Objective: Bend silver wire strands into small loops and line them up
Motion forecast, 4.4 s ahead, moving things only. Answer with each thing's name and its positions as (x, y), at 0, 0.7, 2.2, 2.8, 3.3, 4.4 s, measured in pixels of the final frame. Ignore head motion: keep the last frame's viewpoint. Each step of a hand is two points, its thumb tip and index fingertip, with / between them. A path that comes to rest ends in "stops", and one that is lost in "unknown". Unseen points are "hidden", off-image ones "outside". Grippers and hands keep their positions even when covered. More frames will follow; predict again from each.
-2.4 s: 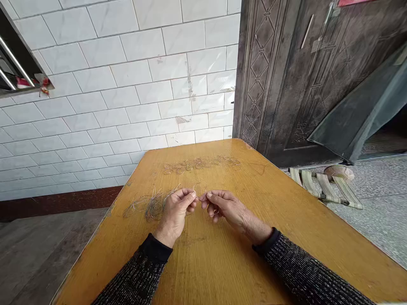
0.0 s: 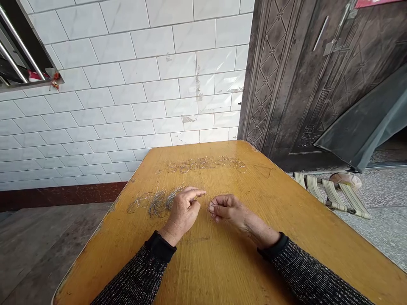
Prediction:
left hand: (195, 203)/(210, 195) (203, 196)/(203, 206) (204, 200)/(203, 196) (208, 197)/(207, 197) (209, 200)/(207, 195) (208, 201)/(204, 200)
right hand: (207, 208)/(214, 214) (207, 215)/(212, 221) (206, 205)/(213, 212) (205, 202)/(203, 203) (207, 199)/(207, 199) (208, 198)/(213, 204)

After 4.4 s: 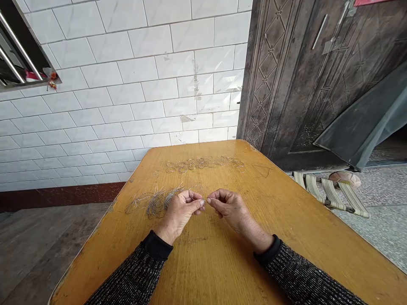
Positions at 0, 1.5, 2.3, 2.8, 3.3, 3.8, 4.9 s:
left hand: (206, 201)/(202, 200) (204, 201)/(200, 196) (211, 208)/(210, 207) (203, 197)/(203, 204) (206, 200)/(205, 207) (208, 205)/(206, 210) (205, 206)/(203, 204)
right hand: (205, 198)/(211, 204) (209, 194)/(209, 199) (206, 199)/(212, 206) (204, 201)/(209, 204) (204, 203)/(210, 208) (205, 208)/(211, 211) (212, 193)/(208, 199)

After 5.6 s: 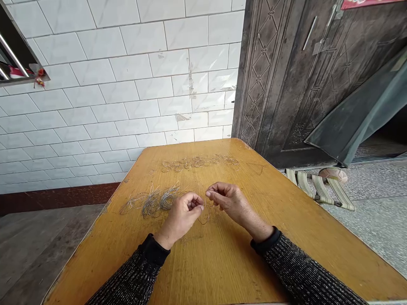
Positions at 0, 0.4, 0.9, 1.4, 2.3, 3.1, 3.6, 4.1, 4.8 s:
thin silver wire strand: (205, 204) (207, 203) (207, 201) (205, 198) (204, 199) (204, 198) (204, 198) (200, 194) (199, 200)
left hand: (203, 207)/(204, 206) (210, 211)/(204, 209) (206, 209)/(203, 204) (205, 202)/(201, 202) (202, 203)/(200, 204) (197, 193)/(201, 202) (196, 191)/(201, 203) (194, 192)/(197, 197) (198, 195)/(198, 199)
right hand: (206, 192)/(208, 198) (207, 191)/(210, 197) (207, 190)/(212, 198) (207, 189)/(212, 199) (206, 190)/(211, 202) (207, 188)/(210, 200) (207, 188)/(209, 200) (202, 193)/(204, 203) (199, 202)/(206, 210)

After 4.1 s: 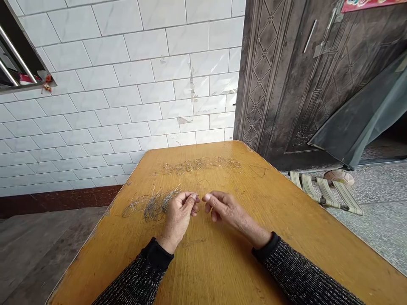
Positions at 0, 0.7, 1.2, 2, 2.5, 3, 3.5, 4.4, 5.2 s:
thin silver wire strand: (202, 197) (201, 203) (202, 206) (207, 205) (206, 202) (209, 205) (210, 206) (203, 200) (209, 215)
left hand: (196, 195)/(199, 200) (200, 198)/(200, 202) (203, 203)/(200, 204) (208, 208)/(206, 207) (206, 207)/(205, 213) (207, 208)/(208, 214) (210, 211)/(208, 219) (201, 202)/(201, 199) (210, 210)/(207, 206)
right hand: (204, 196)/(205, 206) (201, 205)/(208, 213) (201, 210)/(206, 214) (208, 196)/(210, 205) (208, 191)/(211, 205) (210, 190)/(212, 203) (211, 191)/(214, 205) (207, 198)/(212, 208) (212, 195)/(212, 202)

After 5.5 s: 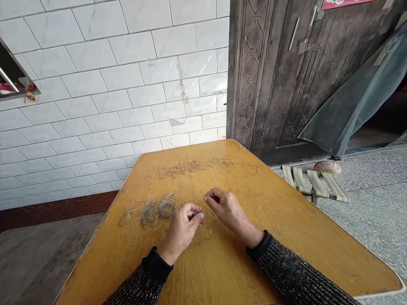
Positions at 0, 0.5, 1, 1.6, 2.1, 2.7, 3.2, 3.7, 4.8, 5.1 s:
thin silver wire strand: (205, 219) (207, 218) (204, 212) (197, 205) stops
left hand: (204, 214)/(202, 213) (205, 212)/(206, 218) (202, 212)/(200, 212) (196, 206)/(191, 206) (185, 197)/(187, 193) (189, 201)/(190, 205) (194, 204)/(192, 202) (193, 202)/(195, 202) (197, 205)/(199, 204) (194, 201)/(195, 206)
right hand: (207, 198)/(207, 204) (206, 198)/(206, 204) (204, 195)/(203, 198) (197, 206)/(199, 207) (201, 203)/(204, 206) (199, 203)/(202, 205) (196, 206)/(201, 210) (195, 207)/(199, 205) (203, 203)/(197, 207) (201, 206)/(196, 205)

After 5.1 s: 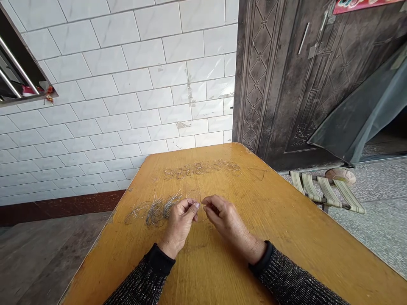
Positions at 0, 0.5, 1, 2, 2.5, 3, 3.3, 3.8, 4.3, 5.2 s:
thin silver wire strand: (200, 204) (201, 208) (202, 207) (160, 183) (155, 177) (154, 178) (159, 176) stops
left hand: (200, 203)/(201, 208) (200, 204)/(200, 212) (201, 207)/(200, 202) (162, 182)/(160, 181) (155, 169)/(154, 170) (155, 171)/(153, 171) (169, 183)/(172, 182) (173, 206)/(184, 202) (180, 211)/(186, 208) (191, 211)/(196, 209)
right hand: (206, 207)/(202, 207) (208, 211)/(203, 216) (209, 205)/(208, 209) (208, 203)/(209, 211) (207, 208)/(207, 217) (208, 210)/(207, 217) (210, 208)/(209, 216) (199, 204)/(195, 202) (196, 202)/(193, 202) (205, 208)/(204, 213)

